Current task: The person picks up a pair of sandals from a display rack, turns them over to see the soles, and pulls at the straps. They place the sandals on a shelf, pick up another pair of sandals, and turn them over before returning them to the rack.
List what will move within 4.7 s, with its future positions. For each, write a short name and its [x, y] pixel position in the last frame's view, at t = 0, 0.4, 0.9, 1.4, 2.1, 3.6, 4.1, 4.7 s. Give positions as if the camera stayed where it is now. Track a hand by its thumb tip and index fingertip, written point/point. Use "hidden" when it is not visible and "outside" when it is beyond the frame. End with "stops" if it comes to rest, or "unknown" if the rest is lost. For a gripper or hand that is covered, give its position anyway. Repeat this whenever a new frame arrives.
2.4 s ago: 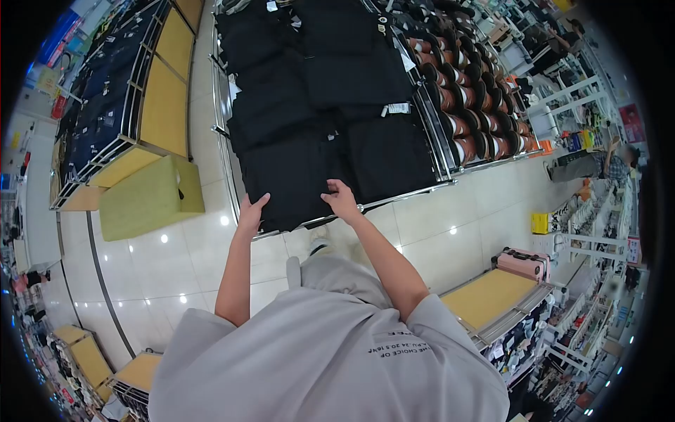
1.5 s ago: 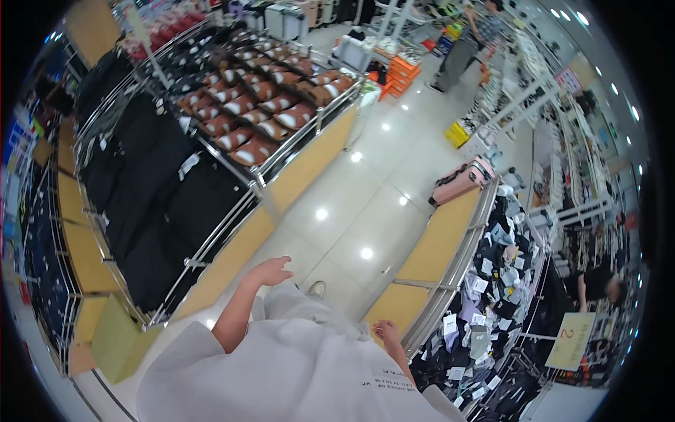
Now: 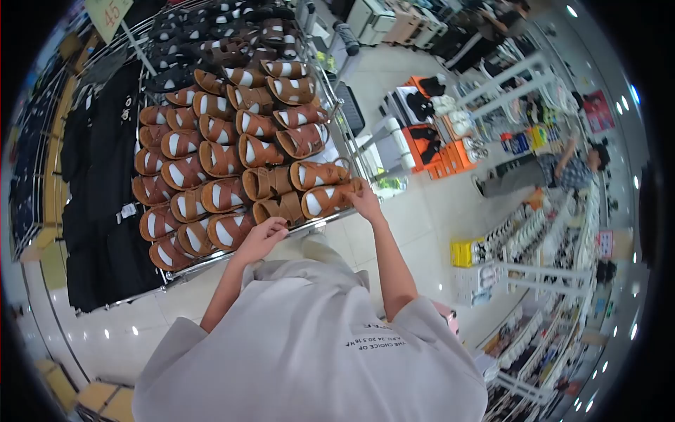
pair of orange-brown sandals with white stuffing: [326, 188] [323, 184] [357, 148] [380, 152] [380, 151] [381, 173] [374, 179] [371, 177]
left hand: [285, 233]/[285, 224] [305, 226]/[302, 220] [293, 170]/[301, 173] [338, 152]/[319, 139] [347, 159]/[318, 137] [345, 175]/[323, 142] [335, 171]/[316, 146] [320, 156]/[304, 148]
right hand: [349, 195]/[358, 180] [331, 180]/[330, 182] [378, 145]/[359, 141] [387, 146]/[369, 138] [387, 145]/[363, 148] [422, 168]/[397, 133] [421, 177]/[392, 139] [414, 173]/[394, 131]

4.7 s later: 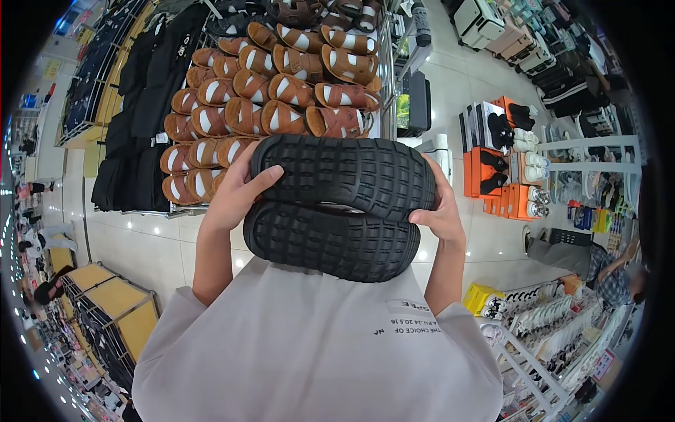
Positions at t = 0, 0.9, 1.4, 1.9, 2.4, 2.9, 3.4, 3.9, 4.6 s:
pair of orange-brown sandals with white stuffing: [339, 206] [339, 209] [342, 213] [344, 194] [337, 226] [369, 213] [399, 225] [395, 247] [400, 214]
left hand: [279, 164]/[280, 145] [276, 178]/[269, 147] [260, 183]/[264, 162] [281, 168]/[274, 151] [264, 256]/[289, 218] [328, 208]/[337, 183] [352, 230]/[365, 207] [316, 255]/[347, 245] [337, 286]/[351, 229]
right hand: [406, 220]/[417, 154] [416, 242]/[423, 169] [398, 239]/[432, 178] [386, 214]/[421, 175] [402, 263]/[401, 236] [420, 233]/[420, 210] [436, 257]/[438, 241] [444, 286]/[454, 263] [483, 229]/[493, 191]

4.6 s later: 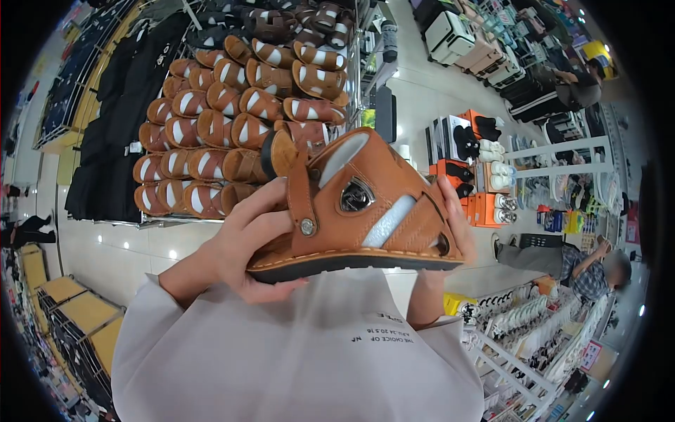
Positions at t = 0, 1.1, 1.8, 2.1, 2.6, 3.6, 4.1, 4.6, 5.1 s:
pair of orange-brown sandals with white stuffing: [356, 211] [324, 235] [317, 250] [313, 253] [313, 253] [312, 245] [312, 241] [311, 239] [318, 240]
left hand: [300, 280]/[310, 222] [219, 270]/[295, 206] [206, 244]/[291, 215] [204, 255]/[288, 232] [201, 272]/[294, 238] [221, 275]/[291, 247] [227, 268]/[302, 242] [235, 262]/[297, 220] [245, 232]/[305, 231]
right hand: [439, 224]/[446, 188] [379, 258]/[380, 221] [377, 285]/[372, 245] [376, 295]/[366, 254] [377, 285]/[369, 253] [376, 274]/[360, 239] [374, 274]/[364, 238] [367, 267]/[364, 237] [370, 272]/[365, 239]

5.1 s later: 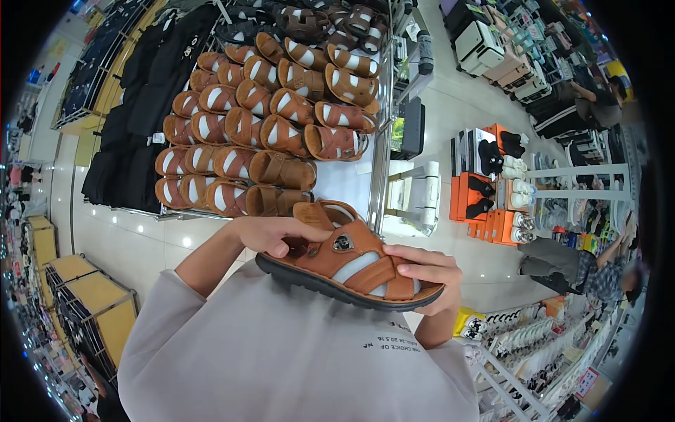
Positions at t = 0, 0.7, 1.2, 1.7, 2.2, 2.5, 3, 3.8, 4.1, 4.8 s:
pair of orange-brown sandals with white stuffing: [350, 262] [354, 231] [357, 226] [365, 209] [385, 162] [376, 205] [360, 206] [363, 214] [370, 208] [368, 209]
left hand: [281, 253]/[335, 247] [295, 212]/[322, 203] [302, 199]/[338, 206] [292, 140]/[296, 128] [331, 225]/[341, 189] [321, 188]/[319, 168] [294, 144]/[300, 147] [311, 211]/[304, 177] [314, 221]/[295, 183] [295, 232]/[274, 189]
right hand: [395, 295]/[397, 265] [422, 250]/[408, 210] [432, 241]/[401, 202] [449, 246]/[436, 200] [468, 229]/[448, 185] [433, 263]/[453, 202] [414, 294]/[402, 266] [426, 222]/[440, 177] [426, 235]/[460, 197] [428, 249]/[469, 200]

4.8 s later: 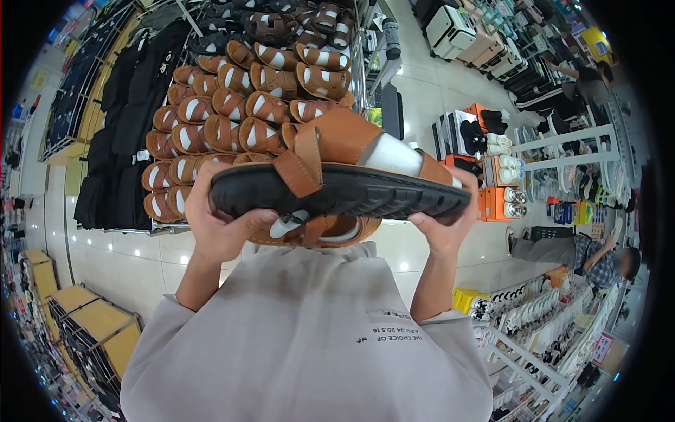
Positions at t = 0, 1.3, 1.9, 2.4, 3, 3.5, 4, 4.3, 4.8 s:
pair of orange-brown sandals with white stuffing: [340, 183] [328, 215] [342, 216] [352, 213] [254, 196] [120, 150] [122, 99] [137, 101] [136, 104]
left hand: [271, 213]/[245, 173] [278, 197]/[274, 195] [279, 205]/[276, 153] [286, 205]/[277, 172] [217, 199]/[212, 183] [117, 177]/[113, 178] [120, 117]/[119, 119] [137, 119]/[138, 123] [124, 161]/[125, 158]
right hand: [409, 217]/[445, 164] [407, 229]/[395, 176] [412, 243]/[418, 183] [422, 248]/[437, 185] [325, 186]/[336, 146] [282, 197]/[297, 182] [188, 211]/[194, 204] [71, 241]/[77, 244] [186, 179]/[195, 177]

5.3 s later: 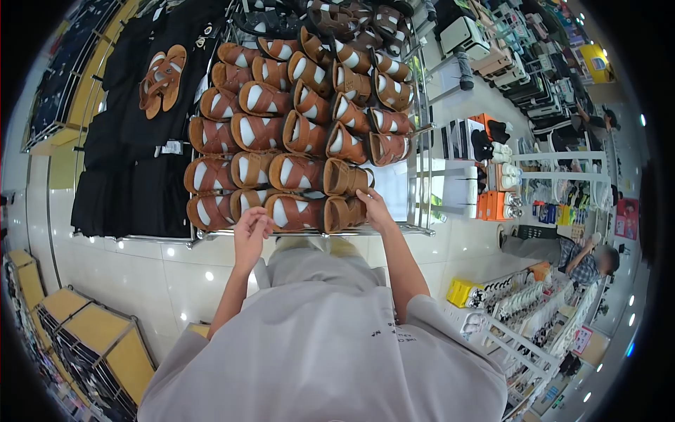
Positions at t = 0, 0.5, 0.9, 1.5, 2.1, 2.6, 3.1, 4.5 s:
pair of tan-brown sandals with wide straps: [347, 194] [426, 240] [443, 270] [441, 272] [437, 278] [434, 279] [447, 315] [421, 265]
left hand: [264, 218]/[267, 211] [344, 216]/[356, 214] [418, 247]/[409, 237] [417, 267]/[414, 251] [420, 283]/[416, 261] [416, 290]/[407, 263] [418, 335]/[391, 328] [396, 265]/[384, 241]
right hand: [358, 190]/[356, 188] [438, 231]/[441, 243] [445, 286]/[454, 287] [482, 255]/[476, 240] [468, 263]/[460, 252] [466, 264]/[457, 255] [485, 304]/[470, 282] [461, 256]/[450, 249]

